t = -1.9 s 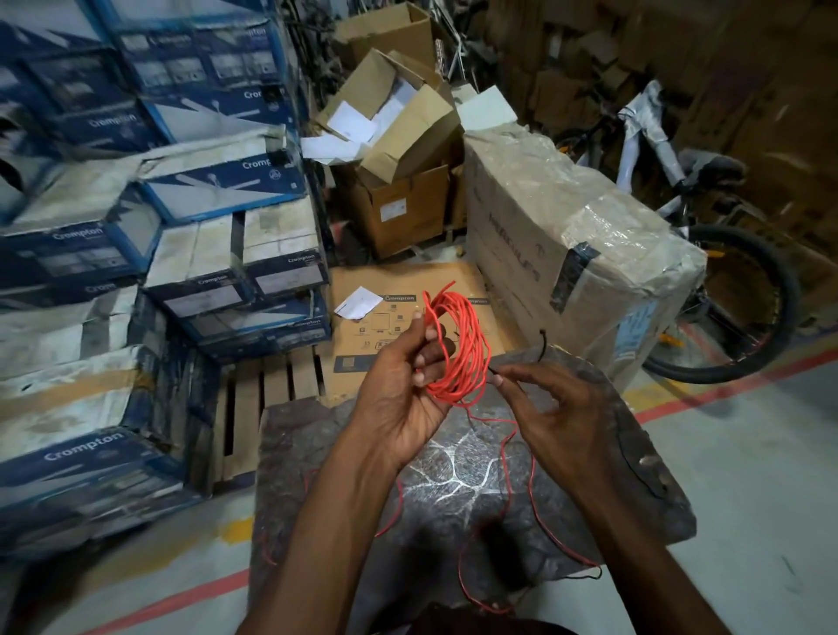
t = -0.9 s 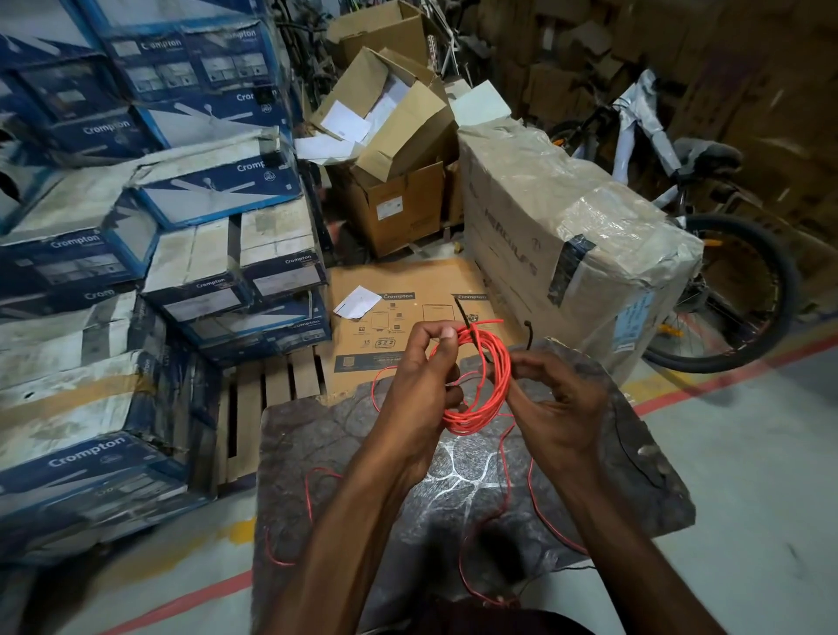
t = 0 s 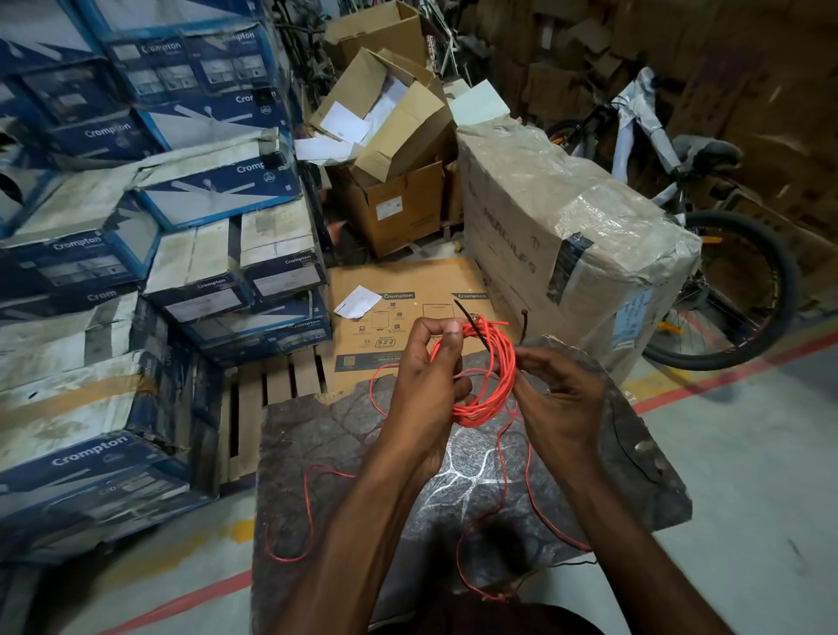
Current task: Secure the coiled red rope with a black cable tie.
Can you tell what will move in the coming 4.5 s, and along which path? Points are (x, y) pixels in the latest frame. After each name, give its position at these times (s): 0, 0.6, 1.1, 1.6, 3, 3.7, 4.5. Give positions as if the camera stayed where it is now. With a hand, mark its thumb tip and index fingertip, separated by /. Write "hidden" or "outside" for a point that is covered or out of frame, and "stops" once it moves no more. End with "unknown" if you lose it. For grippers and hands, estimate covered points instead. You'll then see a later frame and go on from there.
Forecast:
coiled red rope: (482, 373) (480, 391) (470, 387) (459, 388) (458, 434) (466, 425) (465, 424)
black cable tie: (487, 346) (477, 359) (457, 386) (452, 379) (482, 376) stops
left hand: (458, 324)/(465, 336) (464, 337)/(462, 355) (450, 336)/(448, 345) (435, 337)/(433, 350) (474, 379)/(454, 403) (478, 376)/(478, 381) (478, 373)/(485, 374)
right hand: (500, 363)/(509, 344) (485, 378)/(500, 354) (515, 348)/(483, 367) (496, 365)/(482, 361) (502, 352)/(481, 347) (503, 349)/(480, 340) (499, 346)/(480, 340)

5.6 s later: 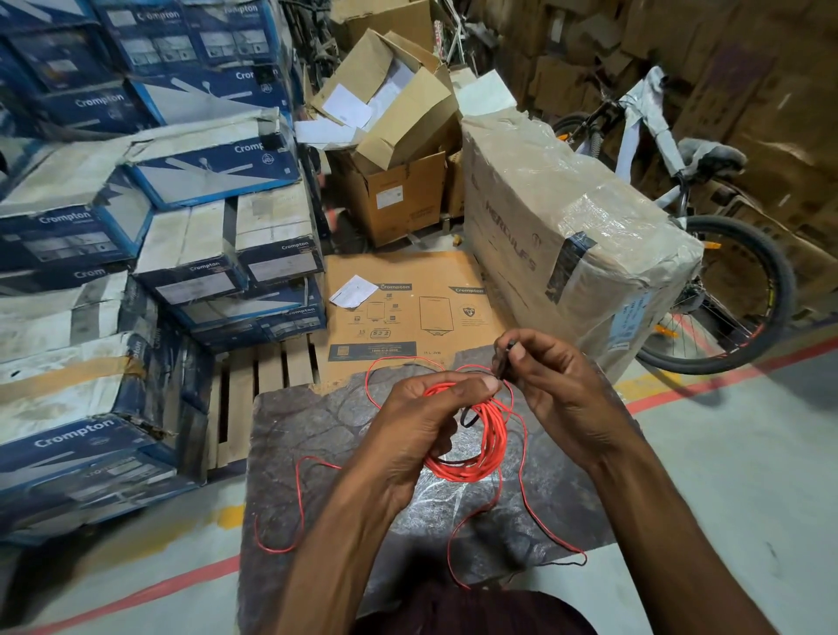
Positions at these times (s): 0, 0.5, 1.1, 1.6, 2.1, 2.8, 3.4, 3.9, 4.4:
black cable tie: (495, 373) (495, 371) (491, 370) (491, 371) (490, 373) (492, 373) (492, 364) (501, 351) (492, 359)
left hand: (499, 385)/(494, 390) (489, 381)/(492, 386) (487, 382)/(489, 388) (485, 382)/(485, 390) (485, 384)/(480, 396) (487, 383)/(484, 393) (477, 357)/(486, 382) (481, 351)/(493, 380) (462, 357)/(480, 382)
right hand: (518, 347)/(495, 346) (516, 346)/(492, 338) (514, 344)/(491, 338) (511, 348)/(489, 341) (507, 352)/(485, 345) (493, 370)/(484, 365) (518, 319)/(518, 332) (533, 305)/(536, 316) (519, 314)/(516, 320)

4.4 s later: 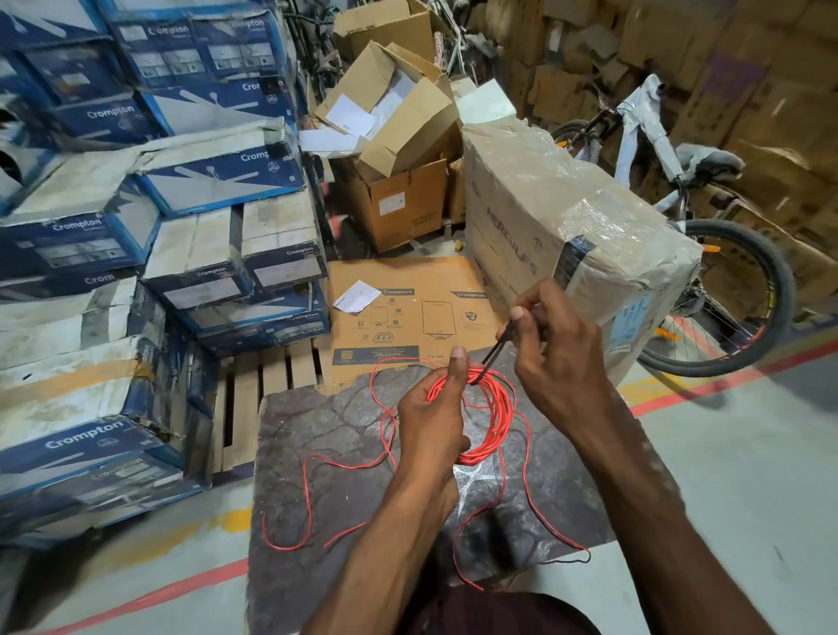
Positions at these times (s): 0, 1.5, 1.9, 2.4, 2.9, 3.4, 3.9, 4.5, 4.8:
coiled red rope: (484, 415) (489, 408) (481, 435) (470, 439) (484, 441) (488, 434) (495, 431) (527, 383) (550, 366)
black cable tie: (495, 351) (501, 330) (487, 339) (488, 333) (488, 337) (489, 342) (513, 340) (519, 343) (539, 331)
left hand: (466, 349)/(483, 373) (477, 348)/(486, 364) (477, 371)/(485, 388) (482, 382)/(478, 395) (479, 382)/(473, 398) (485, 372)/(482, 384) (503, 380)/(503, 401) (495, 349)/(502, 356) (520, 345)/(532, 338)
right hand: (520, 308)/(517, 314) (537, 261)/(531, 275) (495, 283)/(497, 289) (510, 280)/(505, 284) (526, 261)/(521, 266) (515, 242)/(518, 250) (537, 245)/(539, 253) (559, 347)/(563, 318) (565, 358)/(565, 330)

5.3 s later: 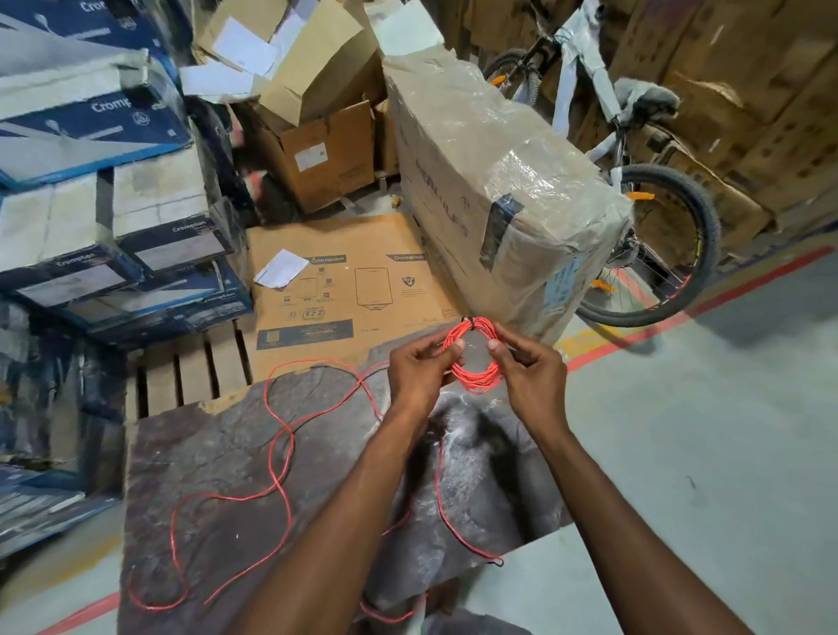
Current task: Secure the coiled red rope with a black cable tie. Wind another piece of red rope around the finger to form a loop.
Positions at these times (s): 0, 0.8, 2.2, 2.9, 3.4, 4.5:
coiled red rope: (474, 354) (469, 360) (465, 368) stops
black cable tie: (470, 321) (456, 331) stops
long loose red rope: (288, 428) (288, 428) (288, 428) (288, 428) (288, 428) (275, 457)
left hand: (462, 347)/(457, 333) (461, 352)/(454, 346) (439, 350)/(428, 331) (286, 428)/(291, 429) (144, 544)/(133, 539) (198, 529)/(201, 493)
right hand: (491, 343)/(494, 320) (482, 352)/(480, 335) (482, 351)/(484, 331) (375, 384)/(374, 380) (266, 486)/(249, 467) (222, 483)/(217, 485)

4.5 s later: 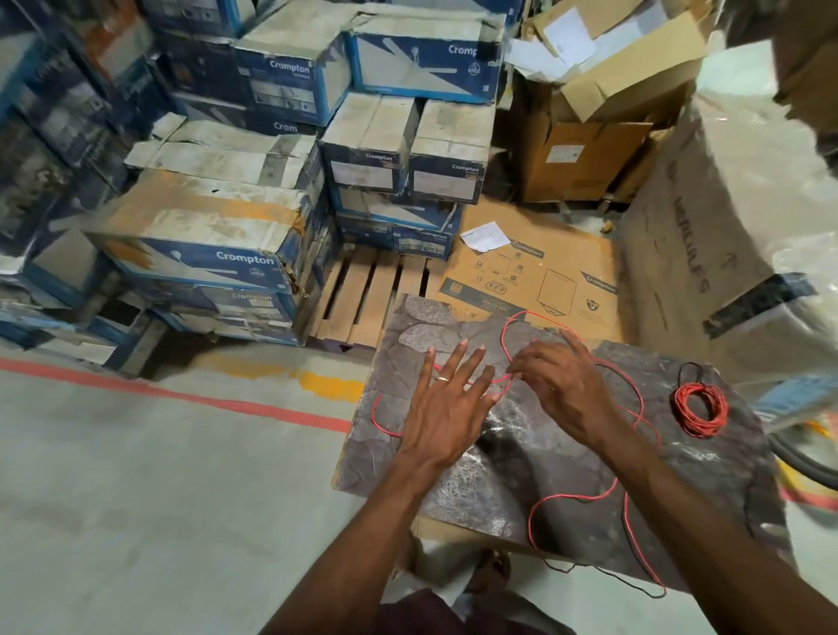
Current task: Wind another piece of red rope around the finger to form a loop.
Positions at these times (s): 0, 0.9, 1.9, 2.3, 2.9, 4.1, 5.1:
long loose red rope: (508, 380) (532, 282) (560, 269) (554, 240) (492, 218) (526, 219) (558, 275)
left hand: (494, 392)/(491, 369) (515, 186)/(532, 177) (535, 186)/(534, 116) (559, 267)/(621, 250) (487, 126)/(530, 116) (550, 180)/(582, 200) (555, 259)/(571, 266)
right hand: (521, 371)/(512, 371) (550, 300)/(540, 319) (663, 262)/(632, 269) (699, 152)/(698, 149) (561, 334)/(552, 350) (631, 247)/(616, 256) (675, 249)/(673, 231)

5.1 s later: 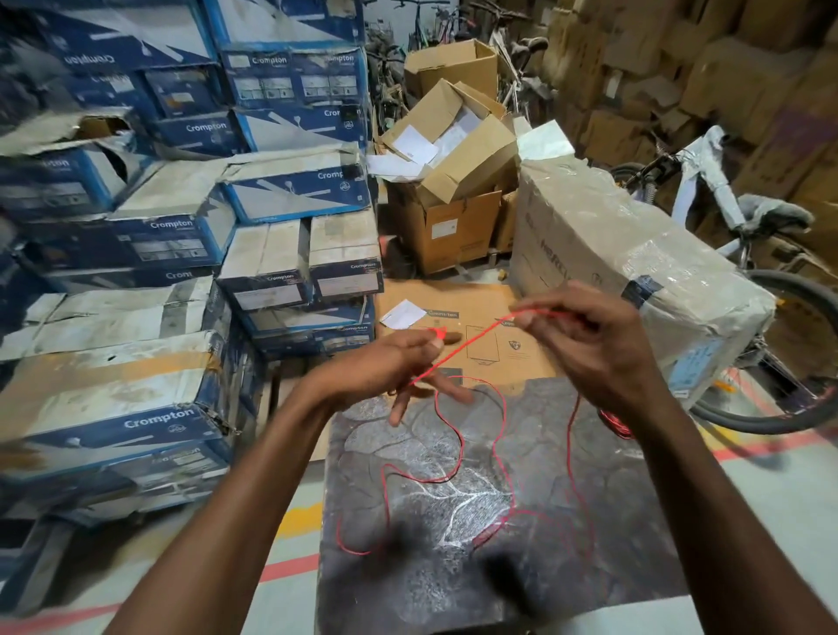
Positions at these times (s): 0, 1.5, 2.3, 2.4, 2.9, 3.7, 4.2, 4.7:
long loose red rope: (452, 354) (441, 380) (384, 320) (384, 320) (449, 369) (346, 281) (392, 316) (451, 401)
left hand: (443, 344)/(460, 342) (454, 374)/(494, 361) (348, 272)/(358, 259) (369, 280)/(344, 253) (442, 352)/(436, 392) (322, 232)/(324, 241) (414, 323)/(427, 332) (442, 368)/(513, 374)
right hand: (517, 318)/(511, 306) (525, 296)/(526, 294) (454, 436)/(467, 472) (462, 434)/(482, 466) (520, 290)/(516, 316) (475, 389)/(465, 429) (567, 303)/(509, 330) (515, 286)/(513, 299)

